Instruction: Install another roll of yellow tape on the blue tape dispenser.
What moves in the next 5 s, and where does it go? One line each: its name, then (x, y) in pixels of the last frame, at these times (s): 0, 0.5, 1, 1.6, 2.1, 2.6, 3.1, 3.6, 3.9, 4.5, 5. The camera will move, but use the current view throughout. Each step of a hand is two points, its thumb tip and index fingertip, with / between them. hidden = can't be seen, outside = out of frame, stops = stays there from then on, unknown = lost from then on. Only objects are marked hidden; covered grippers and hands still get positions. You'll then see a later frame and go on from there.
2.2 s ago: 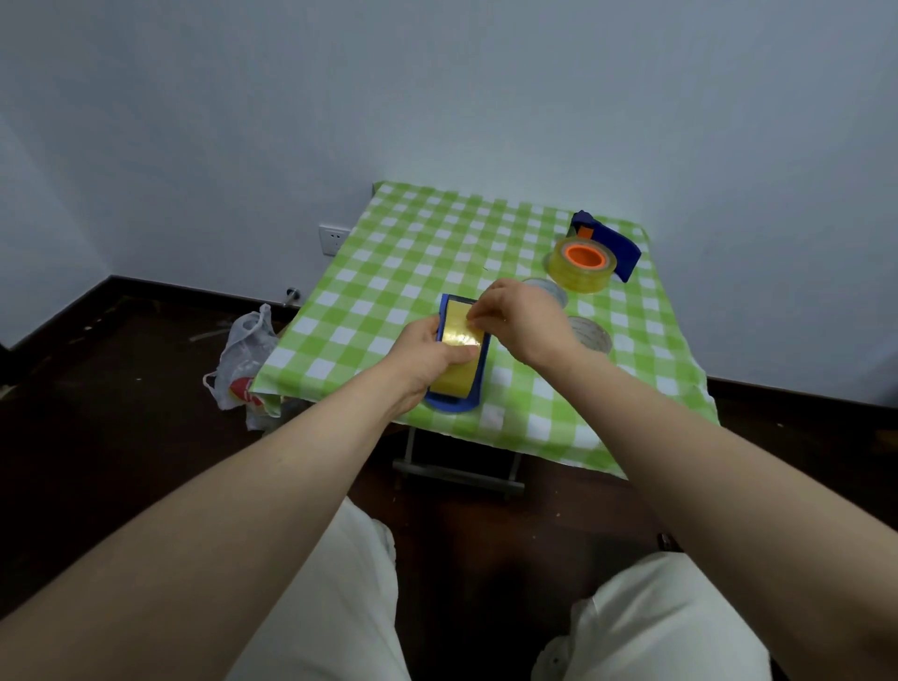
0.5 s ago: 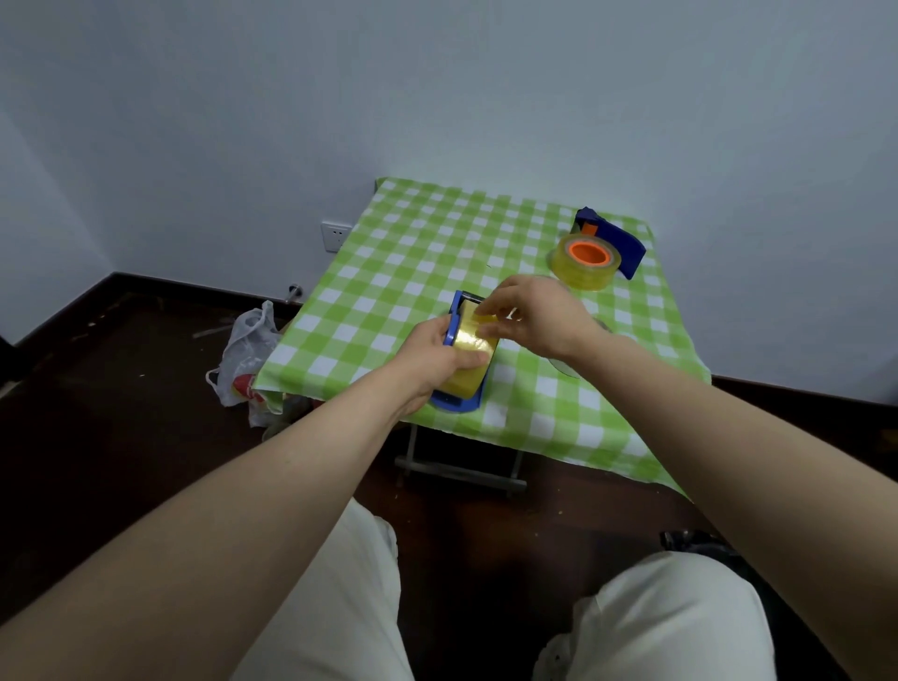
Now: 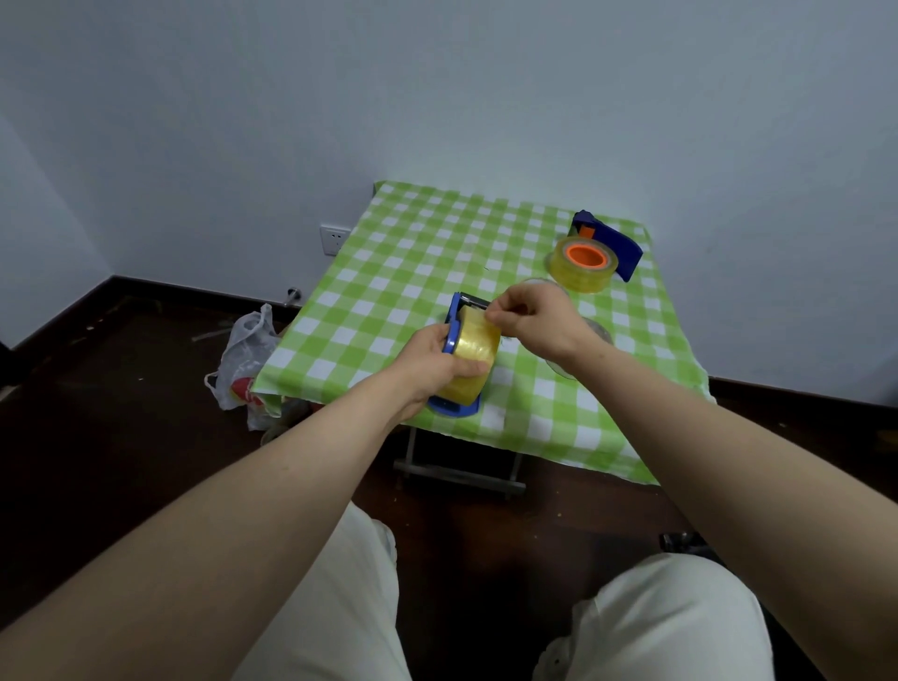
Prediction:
blue tape dispenser with blue hub: (459, 358) (459, 353) (468, 347) (507, 343) (499, 363) (491, 366) (460, 334) (481, 361) (498, 385) (468, 322) (473, 344)
yellow tape roll: (470, 355) (477, 357) (497, 356) (552, 330) (547, 347) (530, 351) (552, 335) (518, 340) (507, 343) (501, 358) (494, 362)
left hand: (490, 371)/(480, 339) (486, 365)/(475, 340) (512, 363)/(494, 340) (522, 318)/(521, 307) (512, 320)/(504, 323) (509, 330)/(515, 333) (473, 343)/(471, 327) (457, 342)/(482, 332) (503, 313)/(510, 321) (523, 398)/(501, 338) (521, 393)/(508, 349)
right hand: (487, 313)/(488, 319) (501, 347)/(502, 343) (478, 385)/(498, 352) (513, 359)/(545, 325) (535, 349)/(549, 320) (503, 356)/(521, 331) (550, 333)/(556, 303) (546, 319)/(533, 295) (540, 314)/(527, 301) (508, 324)/(504, 326) (501, 344)/(492, 324)

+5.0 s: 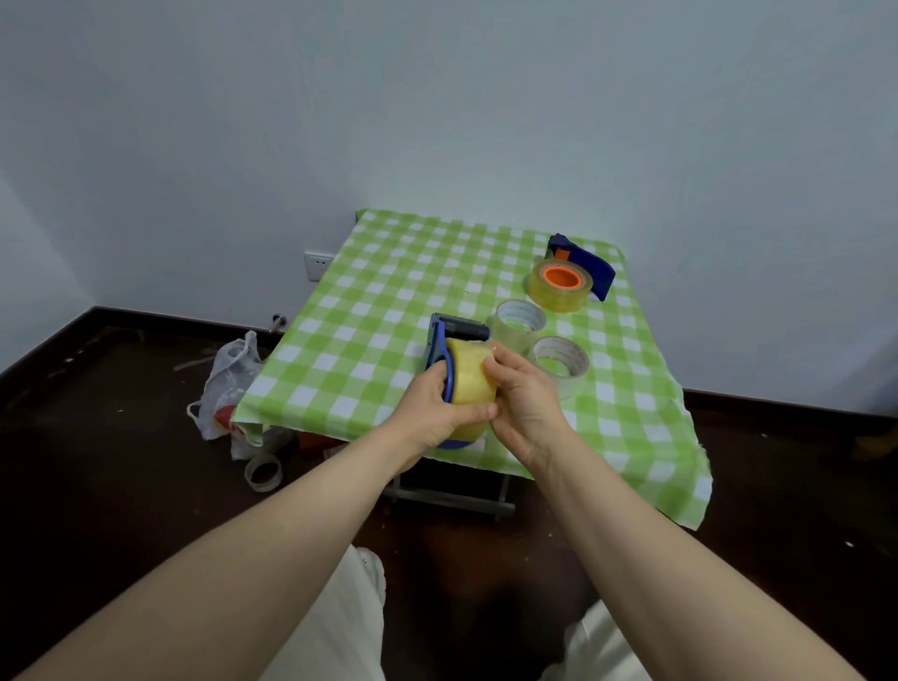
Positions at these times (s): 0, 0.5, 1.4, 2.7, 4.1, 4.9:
blue tape dispenser with blue hub: (449, 368) (448, 384) (455, 389) (459, 393) (454, 425) (455, 428)
yellow tape roll: (470, 385) (463, 390) (466, 403) (467, 404) (446, 420) (452, 425)
left hand: (497, 415)/(483, 372) (489, 407)/(481, 383) (492, 420)/(481, 401) (500, 410)/(484, 413) (480, 391)/(456, 413) (503, 397)/(466, 407)
right hand: (477, 367)/(467, 347) (473, 348)/(471, 352) (500, 326)/(501, 334) (508, 332)/(515, 337) (491, 384)/(514, 368) (494, 403)/(519, 404)

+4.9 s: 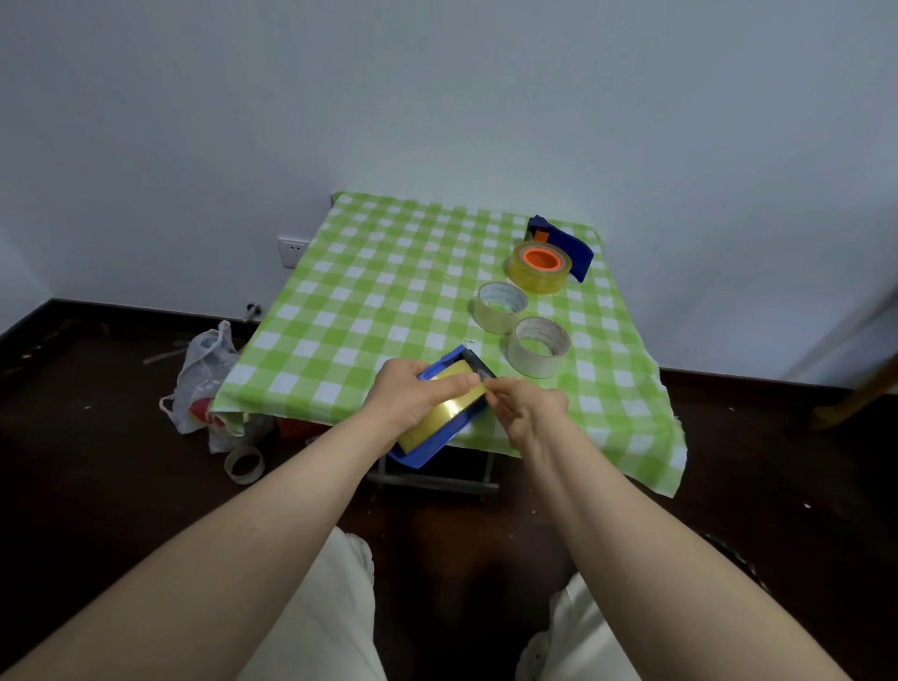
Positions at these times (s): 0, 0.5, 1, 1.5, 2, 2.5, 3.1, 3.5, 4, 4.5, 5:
blue tape dispenser with blue hub: (442, 409) (439, 416) (431, 418) (434, 414) (440, 413) (439, 407) (444, 397) (445, 381) (434, 363) (423, 369) (424, 371)
yellow tape roll: (439, 406) (437, 415) (429, 418) (428, 419) (430, 421) (419, 412) (421, 400) (416, 386) (410, 370) (401, 372) (395, 374)
left hand: (490, 375)/(452, 387) (472, 399)/(459, 401) (462, 399)/(456, 396) (460, 398)/(454, 393) (458, 404)/(454, 401) (451, 371)/(427, 398) (433, 370)/(430, 383) (431, 335)/(409, 374) (435, 315)/(385, 356) (425, 323)/(368, 355) (404, 320)/(384, 370)
right hand: (479, 383)/(504, 384) (476, 397)/(495, 386) (482, 395)/(500, 380) (484, 394)/(493, 391) (484, 363)/(496, 370) (484, 335)/(493, 336) (493, 319)/(505, 318) (496, 299)/(502, 301) (490, 269)/(498, 269) (509, 291)/(516, 294) (491, 309)/(497, 305)

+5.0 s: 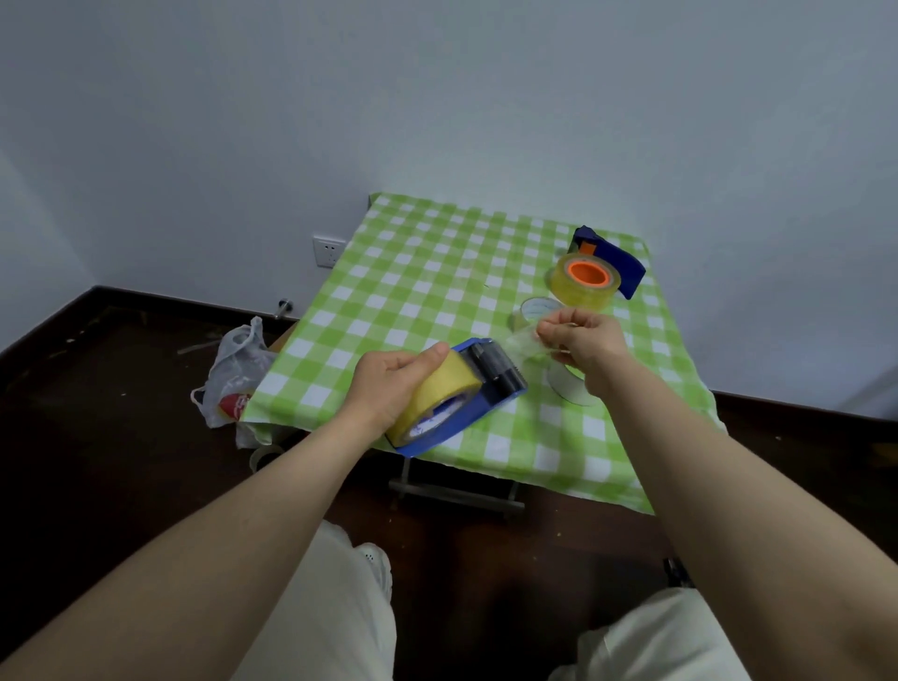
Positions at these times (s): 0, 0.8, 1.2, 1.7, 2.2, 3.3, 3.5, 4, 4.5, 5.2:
blue tape dispenser with blue hub: (466, 397) (468, 300) (471, 368) (470, 372) (474, 376) (498, 399) (499, 395) (500, 380) (492, 374) (489, 367)
yellow tape roll: (435, 399) (422, 319) (429, 377) (426, 382) (430, 386) (454, 403) (455, 400) (472, 387) (469, 382) (464, 379)
left hand: (448, 342)/(423, 393) (399, 255)/(399, 300) (417, 309)/(410, 357) (417, 312)/(407, 360) (421, 315)/(412, 363) (461, 340)/(427, 384) (463, 343)/(422, 393) (482, 346)/(432, 390) (478, 340)/(423, 388) (478, 340)/(428, 385)
right hand: (539, 331)/(546, 327) (514, 375)/(512, 379) (518, 455)/(522, 435) (515, 439)/(518, 425) (512, 451)/(520, 434) (565, 342)/(547, 343) (575, 341)/(555, 363) (538, 327)/(561, 345) (528, 329)/(531, 322) (616, 289)/(602, 300)

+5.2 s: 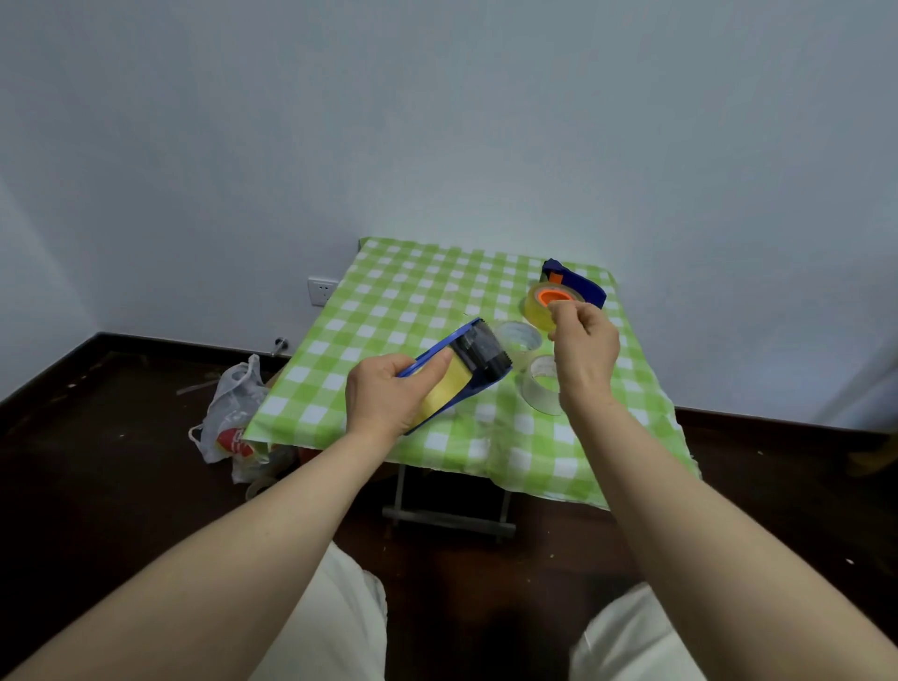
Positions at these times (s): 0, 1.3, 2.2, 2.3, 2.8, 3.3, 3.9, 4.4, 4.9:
blue tape dispenser with blue hub: (457, 374) (475, 393) (464, 392) (466, 388) (466, 385) (480, 378) (470, 386) (470, 374) (463, 306)
yellow tape roll: (436, 385) (457, 394) (436, 390) (435, 387) (432, 384) (436, 378) (439, 386) (439, 375) (439, 325)
left hand: (447, 352)/(406, 391) (481, 357)/(457, 379) (463, 329)/(428, 375) (453, 331)/(424, 375) (443, 330)/(417, 373) (439, 322)/(419, 370) (445, 331)/(427, 377) (436, 315)/(424, 362) (399, 274)/(429, 308)
right hand: (559, 305)/(547, 314) (521, 315)/(519, 328) (513, 319)/(513, 329) (509, 318)/(509, 328) (504, 340)/(499, 346) (501, 341)/(479, 346) (511, 321)/(519, 357) (514, 330)/(501, 346) (438, 369)/(454, 331)

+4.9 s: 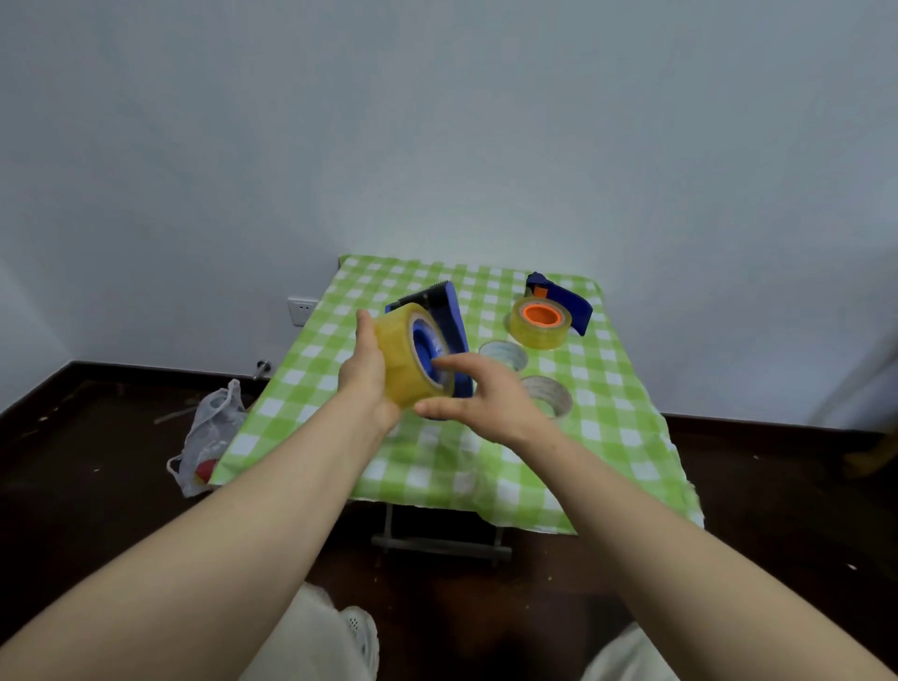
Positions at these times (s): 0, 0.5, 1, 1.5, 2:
blue tape dispenser with blue hub: (438, 334) (459, 261) (468, 270) (483, 272) (483, 272)
yellow tape roll: (414, 355) (444, 289) (459, 292) (473, 288) (473, 288)
nearly empty clear tape roll: (501, 359) (501, 359) (501, 359) (508, 361) (454, 332)
nearly empty clear tape roll: (544, 399) (544, 399) (544, 399) (544, 399) (507, 335)
left hand: (370, 303)/(405, 335) (388, 280)/(429, 321) (427, 305)/(439, 322) (506, 343)/(475, 345) (437, 329)/(442, 334)
right hand: (414, 405)/(431, 360) (452, 318)/(445, 297) (484, 304)/(471, 300) (537, 336)/(549, 341) (535, 340)/(530, 343)

